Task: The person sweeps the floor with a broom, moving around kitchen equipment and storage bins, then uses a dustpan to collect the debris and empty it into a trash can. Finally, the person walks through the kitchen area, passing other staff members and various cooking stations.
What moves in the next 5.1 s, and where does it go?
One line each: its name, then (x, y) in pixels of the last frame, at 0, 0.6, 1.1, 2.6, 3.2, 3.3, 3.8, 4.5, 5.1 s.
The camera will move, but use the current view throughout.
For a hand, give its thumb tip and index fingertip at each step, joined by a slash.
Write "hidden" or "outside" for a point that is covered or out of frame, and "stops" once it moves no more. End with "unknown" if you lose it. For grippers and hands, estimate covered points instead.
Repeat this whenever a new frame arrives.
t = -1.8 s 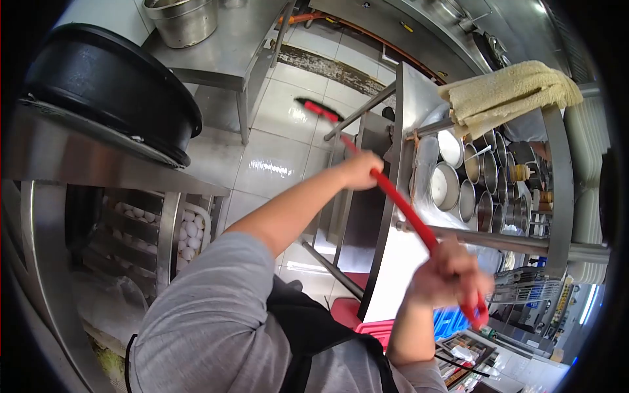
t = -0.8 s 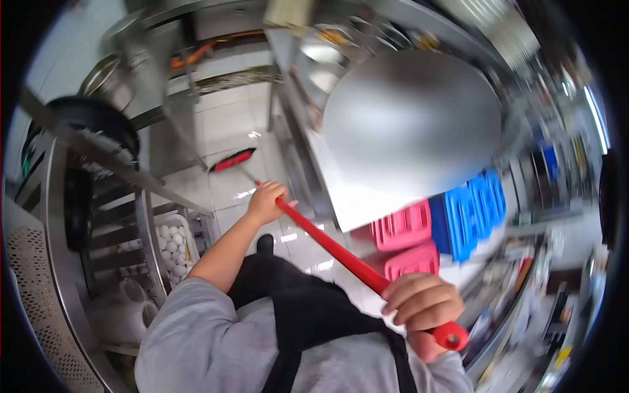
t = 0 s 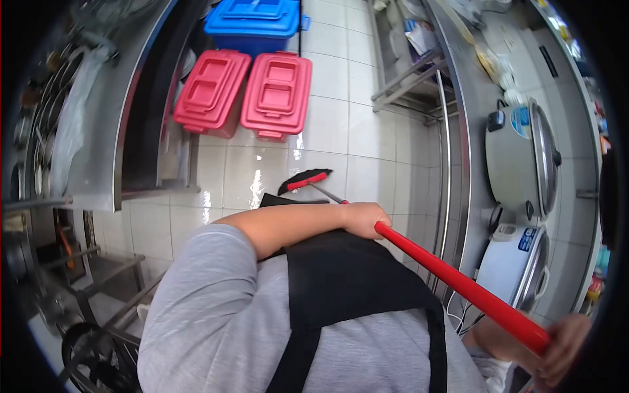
red-handled broom: (385, 231) (443, 135) (413, 30) outside outside outside outside outside outside
left hand: (383, 239)/(374, 232) (426, 168)/(421, 161) (400, 61)/(400, 58) outside outside outside outside outside outside

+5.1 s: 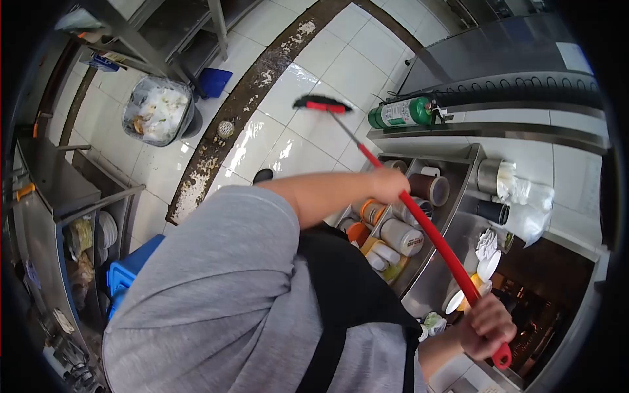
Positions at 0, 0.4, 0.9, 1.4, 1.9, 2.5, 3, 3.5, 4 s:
red-handled broom: (408, 200) (432, 166) (493, 105) (467, 4) outside outside outside outside outside
left hand: (397, 200)/(398, 199) (420, 185)/(417, 183) (475, 122)/(470, 121) (458, 27)/(450, 26) outside outside outside outside outside
right hand: (502, 337)/(489, 335) (587, 265)/(569, 273) unknown

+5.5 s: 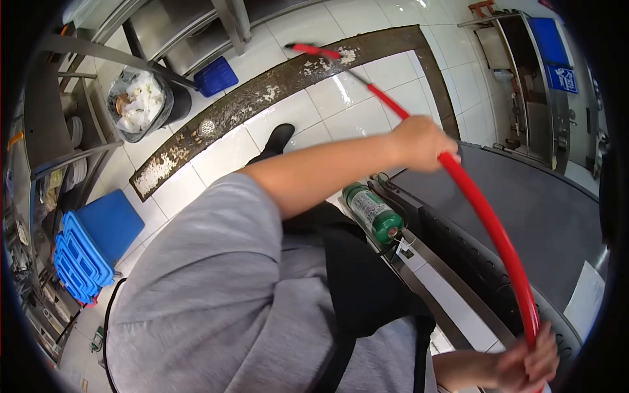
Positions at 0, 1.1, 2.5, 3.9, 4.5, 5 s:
red-handled broom: (449, 162) (412, 208) (411, 202) (200, 265) (101, 260) (89, 267)
left hand: (455, 163)/(436, 158) (412, 204)/(395, 200) (416, 200)/(396, 194) (242, 250)/(231, 241) (145, 213)/(143, 218) (126, 234)/(123, 240)

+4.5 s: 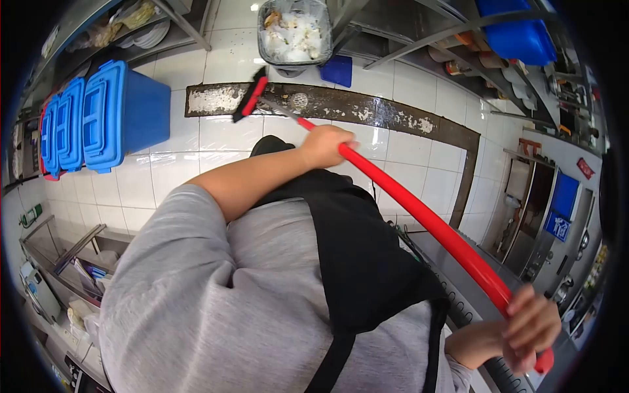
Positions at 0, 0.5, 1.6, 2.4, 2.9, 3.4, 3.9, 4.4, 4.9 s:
red-handled broom: (350, 154) (246, 135) (365, 149) (294, 146) (291, 132) (387, 166) (404, 183) (440, 178) (427, 192)
left hand: (356, 147)/(342, 148) (271, 139)/(255, 140) (383, 163)/(367, 160) (324, 158)/(308, 158) (316, 147)/(297, 143) (390, 183)/(383, 174) (402, 199)/(393, 187) (432, 196)/(430, 184) (416, 208)/(406, 195)
right hand: (524, 355)/(520, 351) (513, 244)/(493, 262) unknown

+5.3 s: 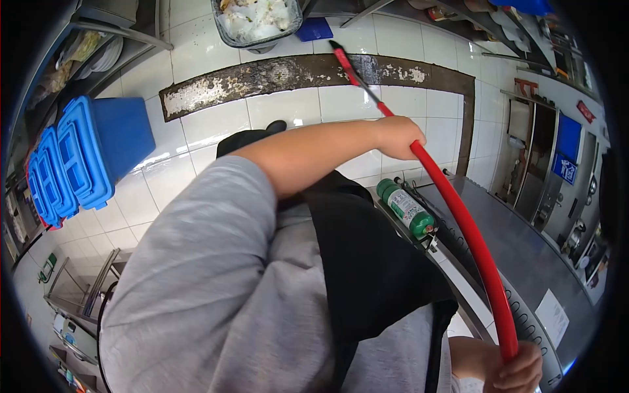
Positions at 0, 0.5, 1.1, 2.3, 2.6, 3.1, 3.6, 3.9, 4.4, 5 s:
red-handled broom: (420, 151) (432, 156) (382, 200) (318, 166) (238, 129) (302, 171) (368, 162) (309, 167) (385, 180) (421, 165)
left hand: (413, 157)/(407, 150) (428, 159)/(422, 151) (383, 197)/(369, 181) (334, 146)/(311, 146) (251, 107)/(238, 110) (312, 154)/(295, 155) (384, 156)/(363, 151) (323, 155)/(302, 155) (387, 173)/(370, 169) (419, 165)/(410, 155)

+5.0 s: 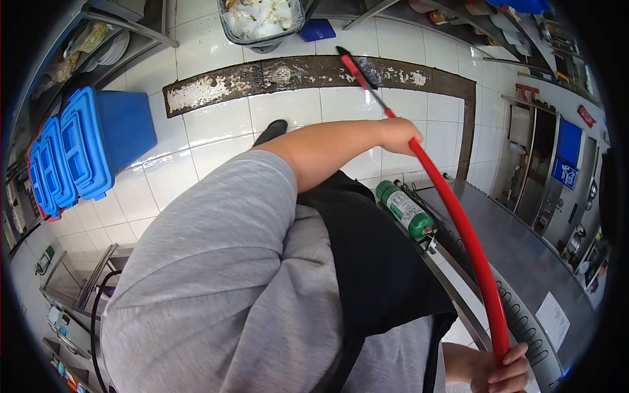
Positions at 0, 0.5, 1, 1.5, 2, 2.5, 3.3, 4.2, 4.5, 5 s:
red-handled broom: (417, 148) (384, 169) (319, 141) (399, 174) (401, 147) (361, 161) (385, 156) (373, 155) (367, 172) (351, 146)
left hand: (417, 157)/(408, 147) (380, 176)/(368, 167) (319, 150)/(319, 140) (397, 181)/(397, 169) (395, 158)/(385, 148) (364, 171)/(348, 162) (365, 154)/(374, 147) (378, 166)/(359, 157) (366, 182)/(363, 170) (345, 151)/(346, 140)

